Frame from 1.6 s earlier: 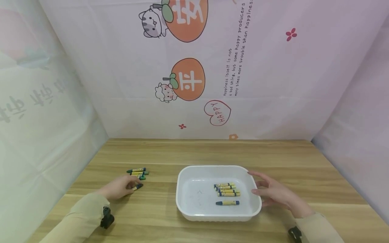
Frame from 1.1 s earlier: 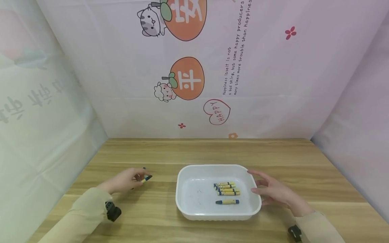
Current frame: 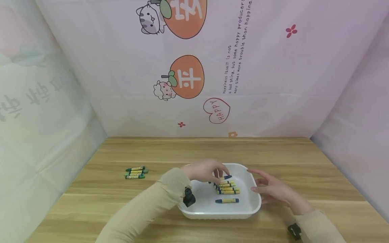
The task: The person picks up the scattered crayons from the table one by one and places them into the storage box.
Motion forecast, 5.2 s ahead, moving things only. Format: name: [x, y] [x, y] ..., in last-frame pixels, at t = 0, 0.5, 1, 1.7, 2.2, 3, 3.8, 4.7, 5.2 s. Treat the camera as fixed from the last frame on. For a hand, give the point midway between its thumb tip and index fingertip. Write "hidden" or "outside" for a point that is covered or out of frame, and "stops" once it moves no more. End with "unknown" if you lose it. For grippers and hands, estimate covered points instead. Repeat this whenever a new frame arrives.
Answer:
dark blue crayon: [221, 179] [225, 192] [226, 196] stops
left hand: [229, 180] [234, 193] [235, 194] [219, 174] [196, 175] [153, 175] [145, 180] [139, 184] [151, 177]

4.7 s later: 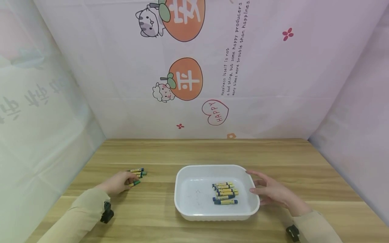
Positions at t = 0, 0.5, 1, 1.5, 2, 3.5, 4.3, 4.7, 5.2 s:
emerald green crayon: [132, 184] [141, 180] [181, 168] [205, 181] [203, 187] [200, 186] stops
left hand: [138, 185] [150, 178] [189, 169] [212, 181] [210, 188] [173, 172] [140, 178] [139, 180] [138, 184]

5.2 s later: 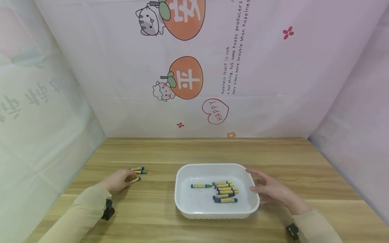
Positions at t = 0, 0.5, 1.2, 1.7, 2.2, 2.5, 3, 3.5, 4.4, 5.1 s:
light green crayon: [133, 181] [149, 176] [200, 177] [203, 188] stops
left hand: [138, 183] [155, 177] [206, 178] [209, 190] [208, 191] [208, 187] [202, 177] [191, 177] [151, 175] [146, 174]

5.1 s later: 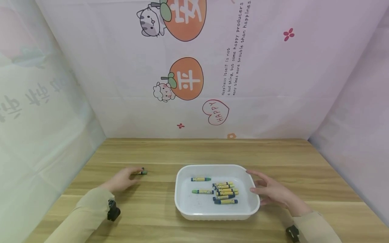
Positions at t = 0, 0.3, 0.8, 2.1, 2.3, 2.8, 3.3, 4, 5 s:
gray-green crayon: [140, 173] [139, 173] [139, 173] [148, 181] [155, 180] [192, 174] [204, 182] [203, 188] [202, 188]
left hand: [146, 175] [147, 176] [146, 176] [155, 180] [163, 179] [199, 175] [211, 184] [210, 186] [187, 177]

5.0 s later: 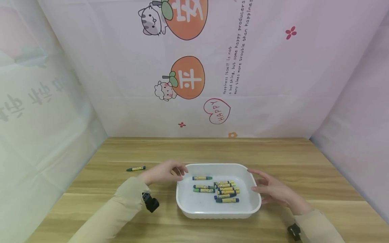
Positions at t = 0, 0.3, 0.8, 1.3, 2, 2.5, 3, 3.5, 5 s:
dark green crayon: [136, 169] [136, 169] [136, 169] [137, 168] [139, 171] [144, 172] [163, 166] [189, 162] [206, 184]
left hand: [189, 176] [180, 177] [155, 170] [147, 169] [144, 173] [150, 173] [169, 165] [195, 163] [212, 185]

